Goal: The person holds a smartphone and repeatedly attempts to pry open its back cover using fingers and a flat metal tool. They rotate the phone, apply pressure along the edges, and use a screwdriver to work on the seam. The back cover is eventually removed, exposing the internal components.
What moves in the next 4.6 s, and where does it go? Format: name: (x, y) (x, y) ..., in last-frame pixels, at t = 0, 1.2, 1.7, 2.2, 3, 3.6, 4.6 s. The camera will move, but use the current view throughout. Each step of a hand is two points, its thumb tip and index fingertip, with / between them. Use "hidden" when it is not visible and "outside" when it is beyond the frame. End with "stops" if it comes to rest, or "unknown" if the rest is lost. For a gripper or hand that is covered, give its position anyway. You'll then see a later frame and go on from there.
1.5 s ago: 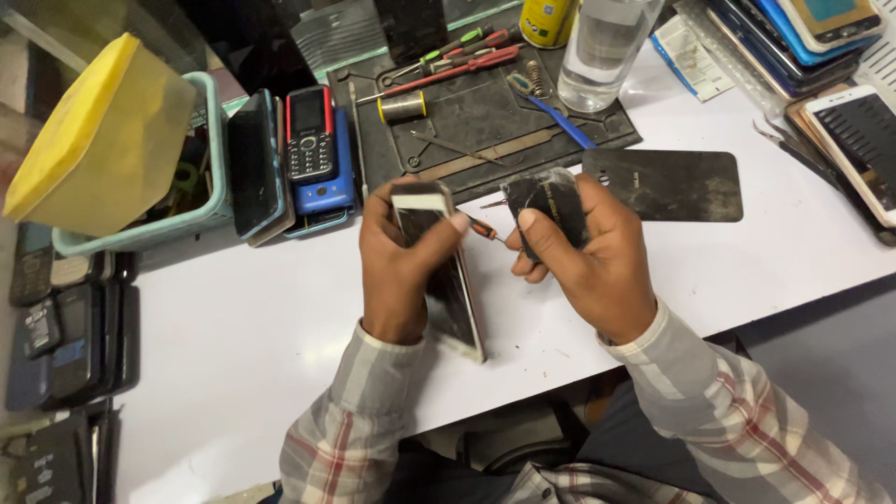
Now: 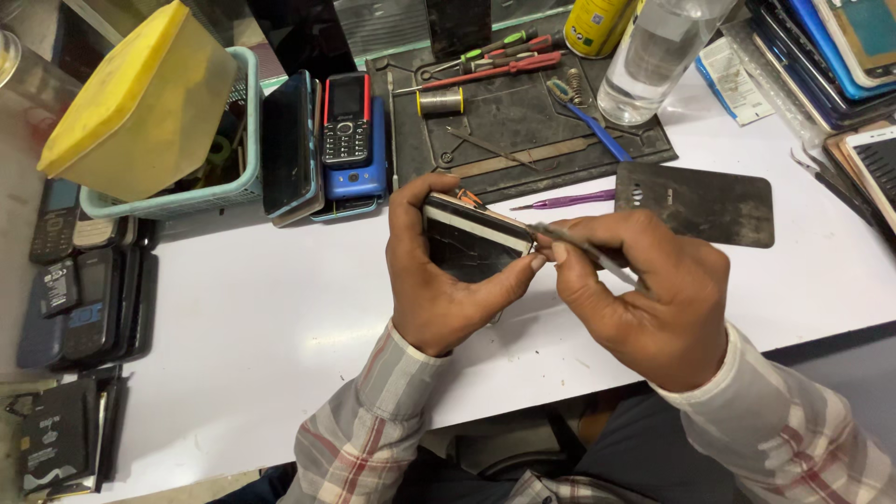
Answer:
smartphone with cracked screen and no back cover: (476, 252) (477, 256) (479, 258) (478, 256) (464, 268) stops
flat black metal pry card: (591, 255) (562, 252) (579, 277) (577, 278) (537, 325) (569, 312) (557, 320)
left hand: (535, 261)/(455, 176) (540, 260)/(453, 180) (539, 264)/(461, 186) (540, 270)/(461, 183) (530, 293)/(449, 220) (528, 286)/(447, 216) (525, 286)/(441, 222)
right hand: (560, 248)/(568, 228) (534, 245)/(548, 227) (547, 254)/(556, 251) (545, 259)/(550, 259) (521, 322)/(546, 284) (548, 293)/(563, 281) (534, 301)/(554, 279)

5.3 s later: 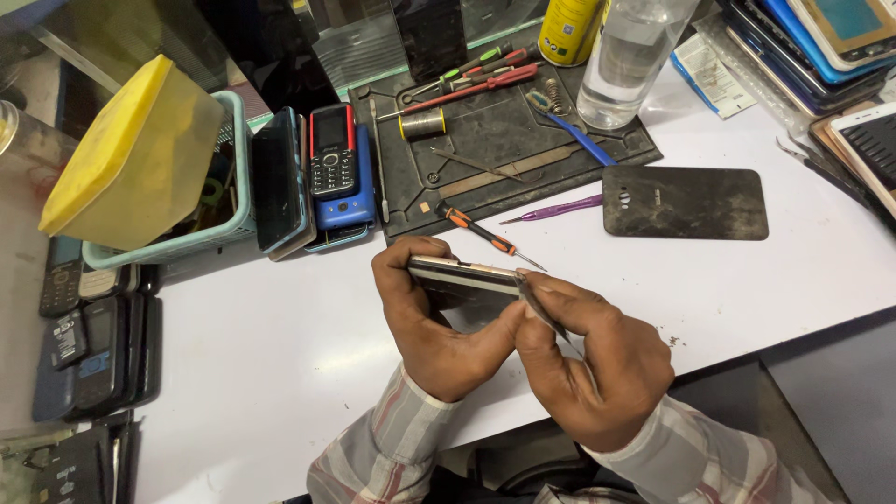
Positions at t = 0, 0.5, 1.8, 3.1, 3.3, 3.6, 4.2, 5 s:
smartphone with cracked screen and no back cover: (466, 291) (464, 291) (460, 293) (424, 288) (423, 280) (439, 270) (430, 261) (437, 258)
flat black metal pry card: (547, 316) (539, 305) (570, 316) (495, 335) (493, 322) (517, 308) (518, 337) (534, 329)
left hand: (523, 303)/(436, 246) (526, 302)/(439, 245) (505, 283)/(434, 242) (424, 217)/(365, 212) (453, 232)/(369, 207) (471, 234)/(384, 198) (463, 216)/(392, 190) (444, 221)/(400, 190)
right hand: (525, 306)/(548, 291) (525, 306)/(551, 291) (523, 298)/(532, 307) (479, 328)/(496, 335) (482, 314)/(502, 323) (495, 305)/(509, 304) (506, 328)/(530, 343) (514, 327)/(517, 323)

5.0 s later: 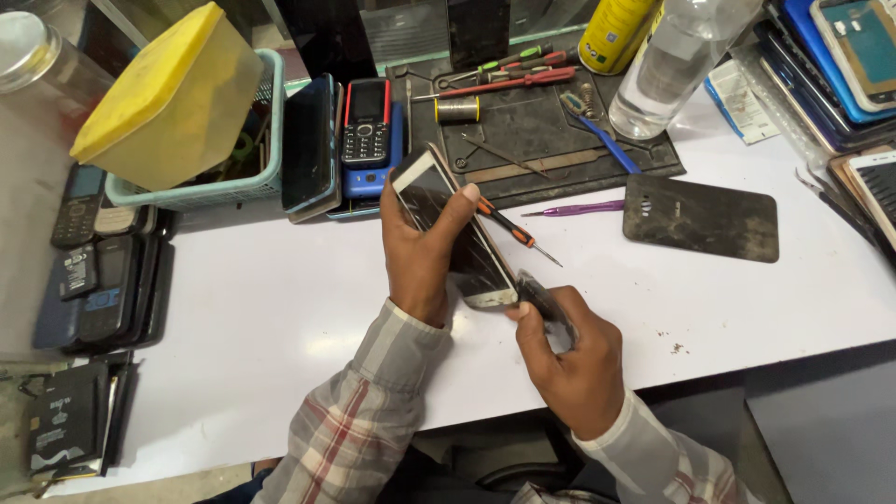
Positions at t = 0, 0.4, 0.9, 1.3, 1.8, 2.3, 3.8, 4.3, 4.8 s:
smartphone with cracked screen and no back cover: (458, 235) (463, 226) (471, 235) (482, 247) (482, 251) (486, 271) (492, 287) (494, 289) (492, 273)
flat black metal pry card: (546, 309) (562, 309) (552, 262) (536, 256) stops
left hand: (471, 199)/(430, 166) (483, 207)/(440, 166) (480, 208)/(472, 176) (486, 205)/(495, 203) (487, 200)/(506, 223) (492, 199)/(532, 233) (481, 198)/(535, 245) (485, 201)/(538, 251) (465, 191)/(540, 227)
right hand: (524, 309)/(526, 307) (542, 308)/(534, 297) (569, 246)/(601, 235) (541, 150)/(523, 149) (531, 131)/(517, 154) (528, 133)/(516, 167) (490, 155)/(506, 181) (505, 154)/(522, 199) (532, 138)/(520, 155)

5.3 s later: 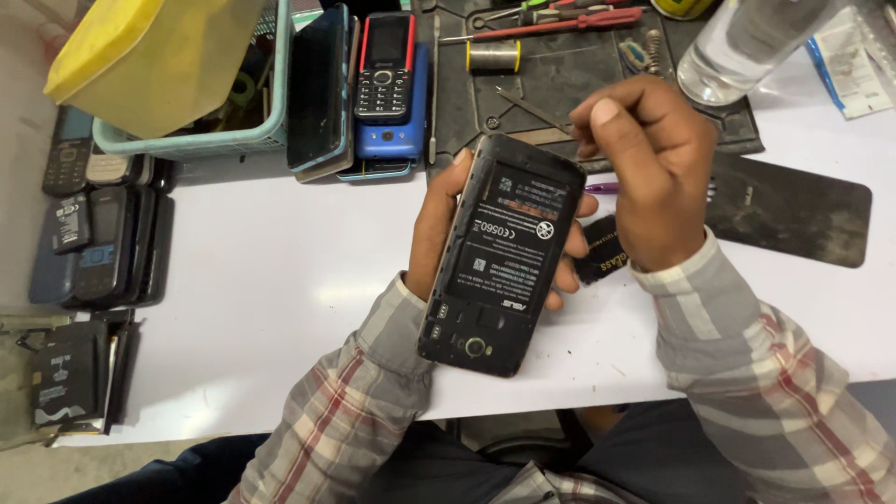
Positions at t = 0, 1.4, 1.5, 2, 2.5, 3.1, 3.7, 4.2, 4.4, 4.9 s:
smartphone with cracked screen and no back cover: (501, 256) (497, 227) (502, 228) (505, 234) (495, 226) (496, 227) (490, 230) (480, 228) (486, 234) (485, 247)
left hand: (460, 151)/(583, 194) (449, 159)/(533, 160) (459, 165)/(537, 167) (466, 159)/(541, 167) (448, 147)/(530, 160) (463, 165)/(525, 160) (451, 137)/(507, 154) (453, 136)/(524, 163) (471, 139)/(530, 167) (478, 142)/(549, 184)
right hand: (605, 110)/(585, 127) (495, 193)/(500, 168) (498, 186)/(506, 175) (502, 180)/(517, 174) (494, 177)/(504, 122) (498, 178)/(506, 159) (505, 209)/(511, 197) (488, 229)/(474, 179) (496, 206)/(481, 186) (508, 221)/(491, 201)

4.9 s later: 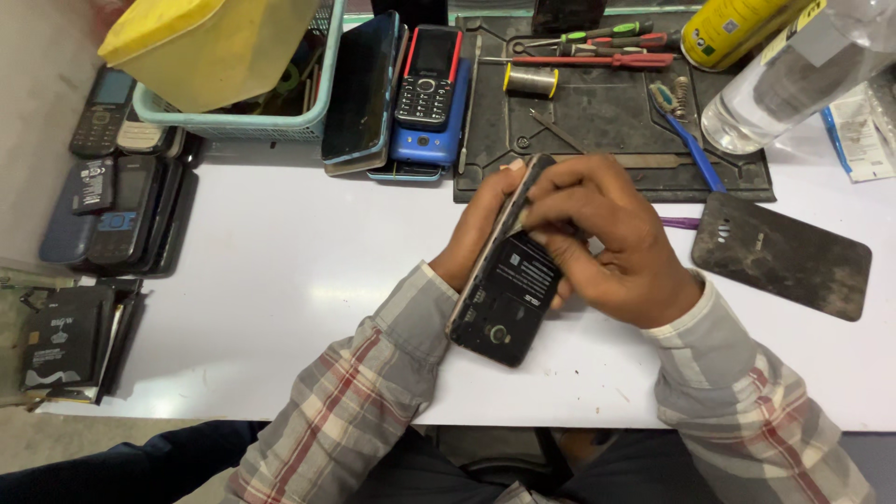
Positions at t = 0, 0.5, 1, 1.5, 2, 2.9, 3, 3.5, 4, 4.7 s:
smartphone with cracked screen and no back cover: (512, 263) (510, 270) (500, 271) (501, 267) (510, 232) (507, 221) (511, 222) (514, 220) (526, 213) (534, 204)
small gold side-button strip: (519, 224) (503, 248) (497, 259) (491, 270) hidden hidden hidden hidden hidden hidden
left hand: (516, 162)/(578, 210) (522, 162)/(560, 198) (512, 160)/(553, 194) (504, 155)/(542, 184) (475, 148)/(525, 180) (477, 146)/(511, 194) (480, 145)/(514, 192) (484, 146)/(510, 197) (547, 195)/(503, 170) (549, 190)/(523, 168)
right hand: (541, 241)/(529, 219) (523, 245)/(519, 237) (507, 264)/(491, 247) (498, 270)/(496, 260) (542, 201)/(558, 176) (513, 242)/(523, 217) (516, 239)/(520, 217) (518, 250)/(522, 226) (537, 267)/(531, 250) (562, 246)/(557, 265)

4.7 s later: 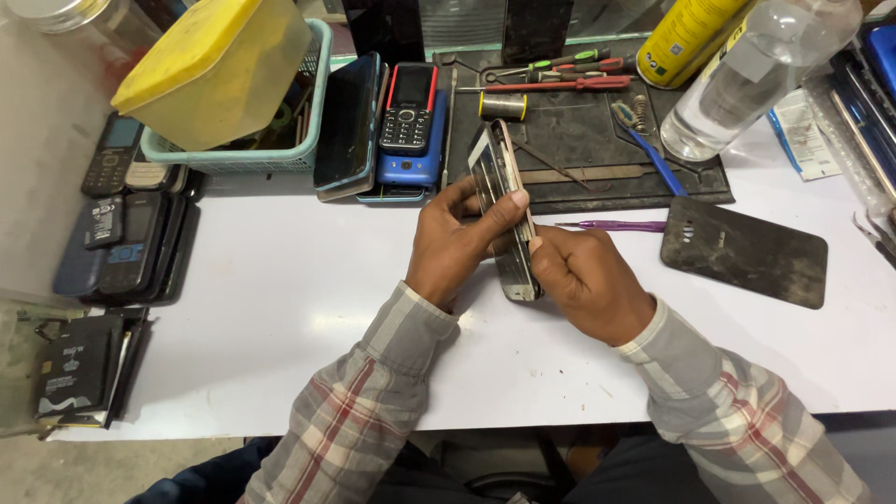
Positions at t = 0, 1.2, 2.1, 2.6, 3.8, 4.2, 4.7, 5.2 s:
smartphone with cracked screen and no back cover: (507, 211) (481, 191) (479, 183) (489, 181) (471, 178) (463, 178) stops
left hand: (518, 198)/(498, 181) (483, 170)/(482, 166) (482, 175)/(475, 165) (509, 201)/(488, 181) (423, 184)/(519, 163) (394, 168)/(512, 162) (386, 179)/(523, 176) (387, 182)/(521, 175)
right hand: (534, 247)/(533, 267) (526, 252)/(506, 254) (530, 250)/(509, 212) (543, 241)/(519, 240) (585, 211)/(615, 250) (570, 211)/(602, 248) (556, 220)/(576, 247) (552, 217)/(569, 242)

